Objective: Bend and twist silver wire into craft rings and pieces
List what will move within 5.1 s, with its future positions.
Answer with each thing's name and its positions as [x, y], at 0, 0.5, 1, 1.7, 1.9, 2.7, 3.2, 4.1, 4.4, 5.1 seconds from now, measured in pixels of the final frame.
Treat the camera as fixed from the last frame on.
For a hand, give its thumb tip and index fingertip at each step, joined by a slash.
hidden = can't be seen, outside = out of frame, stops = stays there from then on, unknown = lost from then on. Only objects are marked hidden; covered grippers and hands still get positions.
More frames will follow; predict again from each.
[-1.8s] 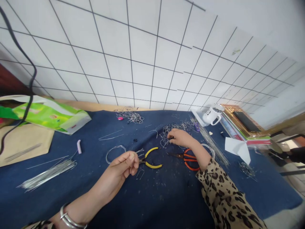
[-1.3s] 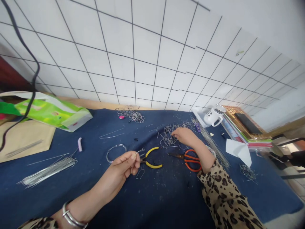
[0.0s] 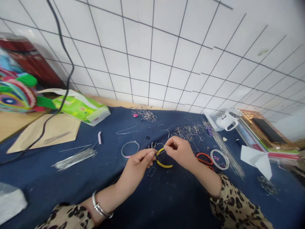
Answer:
bunch of bent silver wire pieces: [152, 147] [150, 145] [155, 158] [155, 157] [155, 157] [155, 155] [152, 148] [144, 139] [147, 143] [153, 151]
U-shaped silver wire piece: hidden hidden hidden hidden hidden hidden hidden [148, 150] [154, 140] hidden
left hand: [154, 153]/[157, 152] [151, 148]/[154, 148] [159, 157]/[158, 163] [156, 156]/[156, 161] [156, 156]/[153, 163] [155, 159]/[155, 163] [149, 150]/[151, 157] [140, 142]/[144, 146] [146, 146]/[150, 148] [154, 159]/[157, 161]
right hand: [167, 147]/[167, 149] [172, 141]/[169, 142] [161, 160]/[160, 160] [162, 159]/[157, 156] [161, 162]/[157, 158] [160, 156]/[155, 152] [169, 141]/[165, 141] [152, 151]/[153, 152] [159, 143]/[159, 145] [158, 155]/[157, 158]

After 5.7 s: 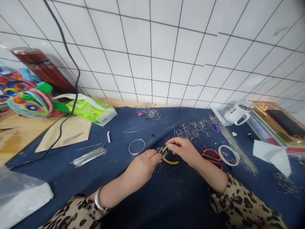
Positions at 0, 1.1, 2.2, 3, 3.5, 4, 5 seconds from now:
bunch of bent silver wire pieces: [162, 152] [162, 151] [160, 150] [156, 145] [151, 139] [153, 142] [158, 149]
left hand: [159, 161]/[163, 161] [159, 153]/[162, 160] [159, 151]/[162, 157] [155, 148]/[156, 153] [151, 144]/[153, 147] [153, 147]/[157, 150] [158, 151]/[161, 155]
right hand: [169, 146]/[166, 146] [191, 133]/[191, 133] [168, 154]/[166, 157] [164, 158]/[162, 151] [165, 152]/[164, 156] [171, 150]/[172, 154] [181, 131]/[181, 131]

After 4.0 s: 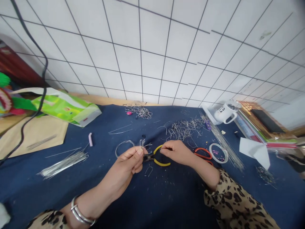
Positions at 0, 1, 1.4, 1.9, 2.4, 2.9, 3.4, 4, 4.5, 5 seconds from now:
bunch of bent silver wire pieces: [143, 144] [148, 151] [147, 150] [143, 153] [146, 152] [151, 159] [151, 147] [162, 143] [165, 147] [161, 145]
left hand: [143, 149]/[148, 153] [148, 153]/[152, 158] [146, 152]/[150, 157] [143, 156]/[148, 159] [146, 156]/[152, 159] [151, 163]/[155, 167] [152, 152]/[155, 153] [167, 148]/[169, 151] [168, 155]/[171, 157] [163, 148]/[166, 153]
right hand: [162, 151]/[164, 155] [174, 130]/[173, 131] [174, 131]/[174, 131] [173, 133]/[174, 130] [174, 134]/[175, 131] [179, 132]/[179, 133] [181, 133]/[181, 134] [170, 150]/[170, 151] [170, 150]/[171, 153] [177, 137]/[176, 138]

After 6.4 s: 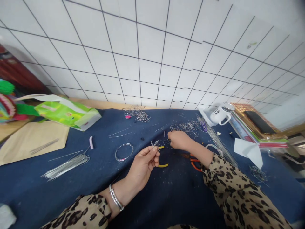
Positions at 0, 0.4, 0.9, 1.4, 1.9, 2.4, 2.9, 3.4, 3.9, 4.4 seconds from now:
left hand: [157, 148]/[159, 149] [157, 149]/[159, 150] [157, 150]/[160, 150] [157, 150]/[159, 150] [157, 149]/[160, 151] [158, 149]/[160, 150] [159, 151]/[162, 151] [162, 155]/[164, 154] [161, 152]/[163, 151] [157, 150]/[160, 153]
right hand: [172, 142]/[170, 139] [176, 138]/[172, 137] [174, 138]/[174, 138] [175, 138]/[175, 138] [178, 133]/[178, 136] [176, 135]/[175, 137] [173, 138]/[173, 141] [163, 151]/[164, 154] [161, 162]/[156, 152] [165, 131]/[166, 130]

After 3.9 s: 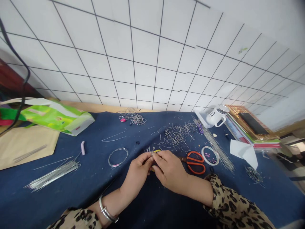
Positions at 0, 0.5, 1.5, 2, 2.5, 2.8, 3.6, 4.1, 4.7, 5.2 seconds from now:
bunch of bent silver wire pieces: [151, 151] [150, 150] [150, 153] [152, 152] [153, 154] [152, 153] [144, 146] [146, 147] [150, 149] [155, 153]
left hand: [156, 157]/[159, 155] [151, 154]/[155, 157] [153, 155]/[155, 158] [155, 155]/[156, 160] [158, 158]/[159, 160] [156, 158]/[158, 158] [146, 150]/[150, 149] [148, 150]/[152, 152] [152, 153]/[155, 158] [157, 157]/[159, 162]
right hand: [156, 166]/[151, 156] [161, 134]/[162, 133] [158, 165]/[153, 159] [160, 166]/[155, 160] [159, 163]/[158, 162] [159, 164]/[155, 159] [161, 149]/[161, 147] [168, 145]/[167, 146] [159, 157]/[156, 158] [159, 161]/[162, 156]

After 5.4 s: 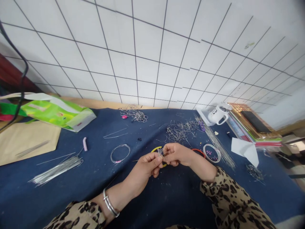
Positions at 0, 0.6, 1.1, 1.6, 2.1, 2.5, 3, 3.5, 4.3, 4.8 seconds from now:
bunch of bent silver wire pieces: [161, 152] [158, 149] [156, 147] [154, 146] [154, 146] [156, 149] [155, 145] [152, 145] stops
bent silver wire piece: hidden hidden hidden [172, 139] [161, 151] hidden hidden hidden hidden hidden
left hand: [163, 157]/[163, 164] [159, 151]/[161, 153] [155, 150]/[158, 152] [154, 149]/[158, 151] [155, 149]/[158, 151] [158, 152]/[160, 155] [156, 149]/[158, 154] [153, 148]/[156, 151] stops
right hand: [164, 159]/[165, 155] [180, 139]/[179, 140] [174, 141]/[173, 143] [176, 135]/[175, 137] [168, 151]/[165, 152] [166, 157]/[162, 160] [176, 144]/[171, 146] [180, 147]/[176, 147] [179, 137]/[178, 138] [180, 136]/[180, 136]

